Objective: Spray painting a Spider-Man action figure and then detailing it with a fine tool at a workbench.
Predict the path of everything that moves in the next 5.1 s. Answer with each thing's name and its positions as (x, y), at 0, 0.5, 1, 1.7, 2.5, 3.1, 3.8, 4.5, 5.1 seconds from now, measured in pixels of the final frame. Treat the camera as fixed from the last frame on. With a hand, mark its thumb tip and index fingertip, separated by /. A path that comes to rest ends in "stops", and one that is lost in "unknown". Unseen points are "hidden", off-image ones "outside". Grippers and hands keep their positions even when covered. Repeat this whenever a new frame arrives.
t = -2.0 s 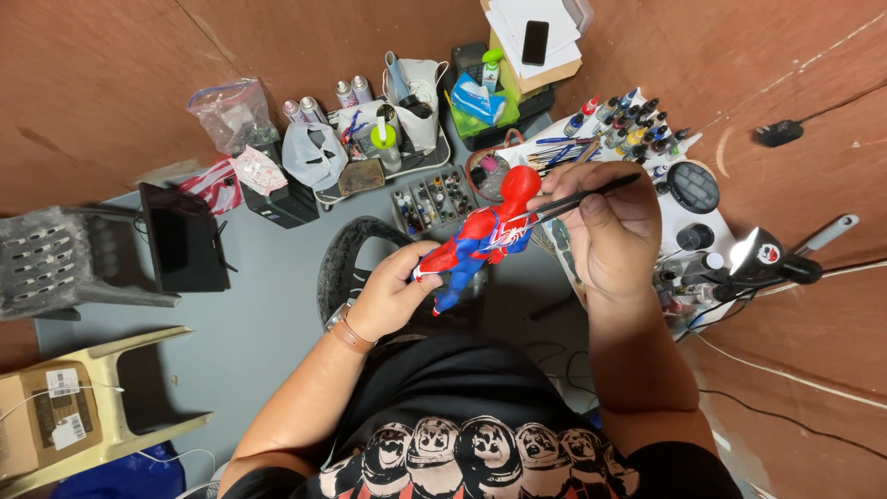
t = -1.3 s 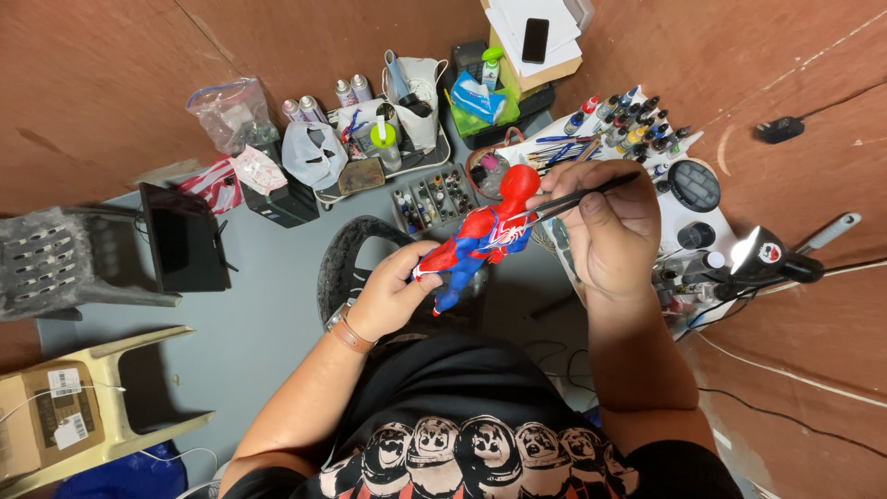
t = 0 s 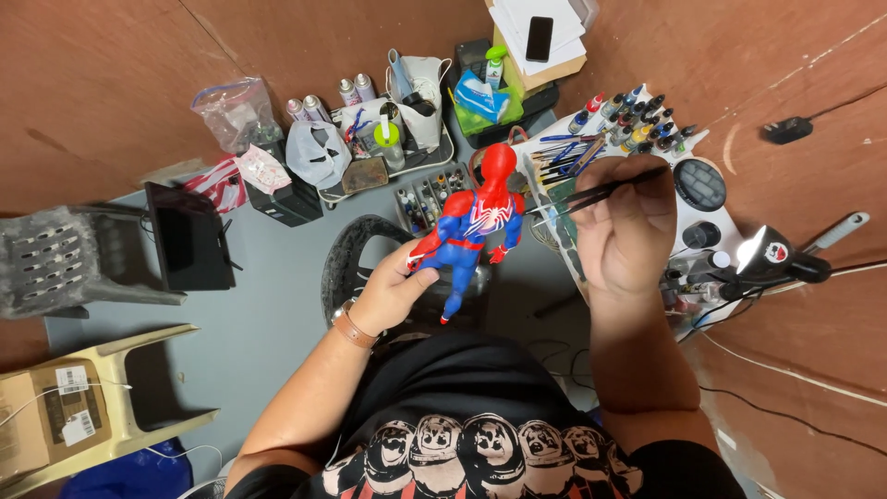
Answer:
black tweezers: (599, 193) (582, 201) (577, 212) (570, 220) (559, 220) stops
right hand: (624, 185)/(626, 175) (601, 195)/(604, 185) (605, 206)/(609, 196) (594, 219)/(601, 206) (584, 215)/(586, 208) stops

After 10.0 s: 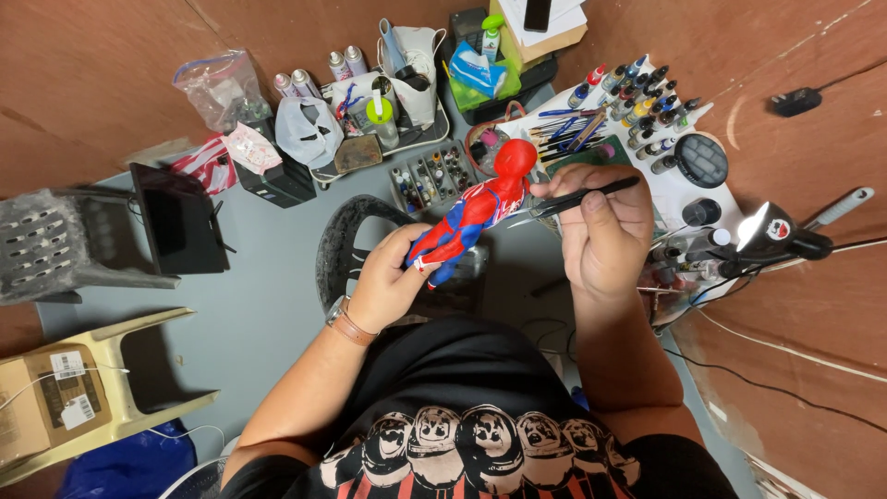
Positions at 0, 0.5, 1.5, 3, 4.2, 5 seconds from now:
red and blue Spider-Man action figure: (471, 223) (470, 223) (471, 223) (456, 206) (429, 184) (447, 202)
black tweezers: (568, 201) (567, 200) (568, 199) (564, 235) (562, 262) (506, 273)
left hand: (439, 257)/(435, 232) (439, 257)/(435, 234) (441, 258)/(437, 234) (461, 258)/(453, 225) (431, 238)/(447, 231) (473, 240)/(464, 230)
right hand: (592, 190)/(591, 187) (590, 191)/(589, 187) (590, 193)/(591, 186) (563, 241)/(586, 250) (565, 272)/(574, 263) (498, 284)/(510, 269)

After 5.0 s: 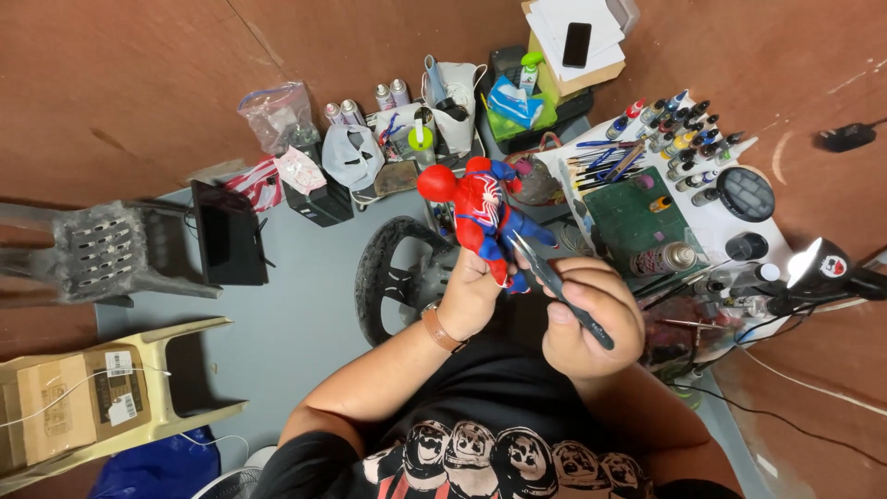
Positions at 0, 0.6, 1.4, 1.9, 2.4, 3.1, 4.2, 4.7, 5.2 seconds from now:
black tweezers: (557, 287) (528, 284) (532, 278) (524, 282) (521, 280) (521, 279) (530, 272) (530, 268) (611, 263)
left hand: (516, 259)/(509, 249) (526, 253)/(541, 240) (527, 253)/(534, 236) (529, 260)/(535, 243) (529, 261)/(533, 247) (530, 263)/(533, 250) (532, 264)/(531, 256) (532, 264)/(531, 258) (521, 262)/(517, 259)
right hand: (550, 297)/(561, 284) (532, 304)/(537, 284) (534, 293)/(540, 276) (520, 298)/(529, 280) (522, 296)/(530, 276) (521, 291)/(527, 272) (529, 288)/(536, 269) (528, 280)/(535, 261) (605, 273)/(611, 264)

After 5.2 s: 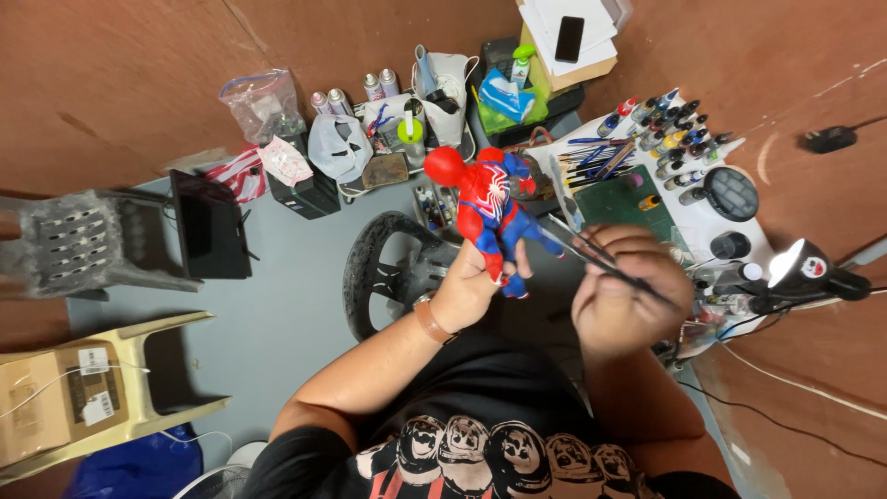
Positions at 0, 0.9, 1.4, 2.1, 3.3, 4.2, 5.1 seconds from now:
red and blue Spider-Man action figure: (499, 213) (521, 228) (523, 233) (525, 234) (525, 236) (527, 238) (532, 243)
black tweezers: (613, 266) (602, 273) (600, 281) (603, 283) (592, 267) stops
left hand: (517, 262)/(513, 258) (498, 285)/(505, 262) (498, 290)/(505, 266) (501, 291)/(508, 268) (488, 282)/(492, 261) stops
right hand: (607, 277)/(612, 267) (570, 260)/(598, 268) (566, 259)/(590, 268) (568, 257)/(593, 269) (592, 230)/(592, 230) (597, 236)/(593, 233) (600, 238)/(596, 232)

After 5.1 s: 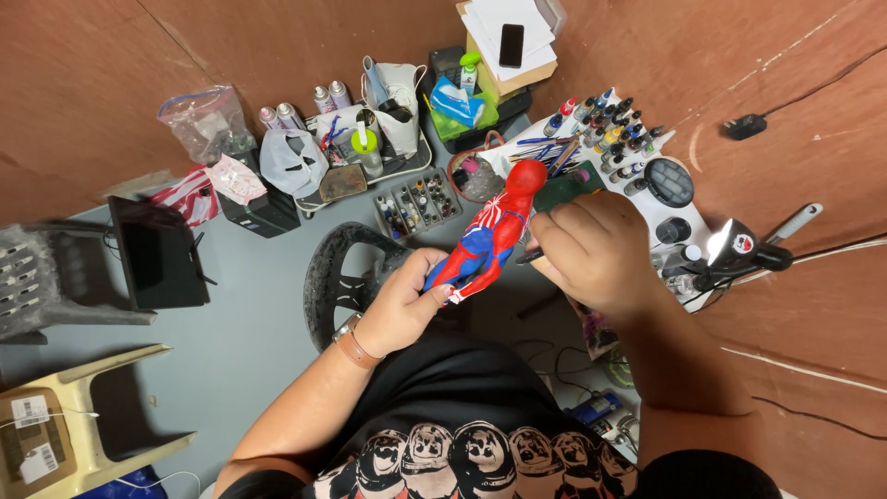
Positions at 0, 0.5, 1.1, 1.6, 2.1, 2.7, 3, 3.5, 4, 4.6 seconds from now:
red and blue Spider-Man action figure: (484, 240) (472, 245) (454, 250) (445, 247) (423, 241) (447, 217) (471, 219) (493, 233) (509, 274) (465, 300)
black tweezers: (531, 255) (600, 228) (618, 227) (607, 227) (656, 267) (613, 284) (599, 289) (581, 296) (698, 303) (662, 303)
left hand: (447, 286)/(449, 264) (442, 288)/(453, 269) (434, 292)/(444, 273) (424, 288)/(439, 270) (412, 286)/(407, 271) (444, 265)/(438, 260) (465, 270)/(460, 258) (483, 279)/(490, 259) (504, 318)/(516, 286) (453, 333)/(470, 306)
right hand: (540, 227)/(536, 222) (580, 201)/(580, 212) (593, 213)/(589, 216) (584, 217)/(580, 211) (635, 256)/(637, 253) (596, 316)/(599, 316) (585, 308)/(587, 310) (588, 303)/(592, 300) (745, 279)/(706, 281) (739, 290)/(670, 290)

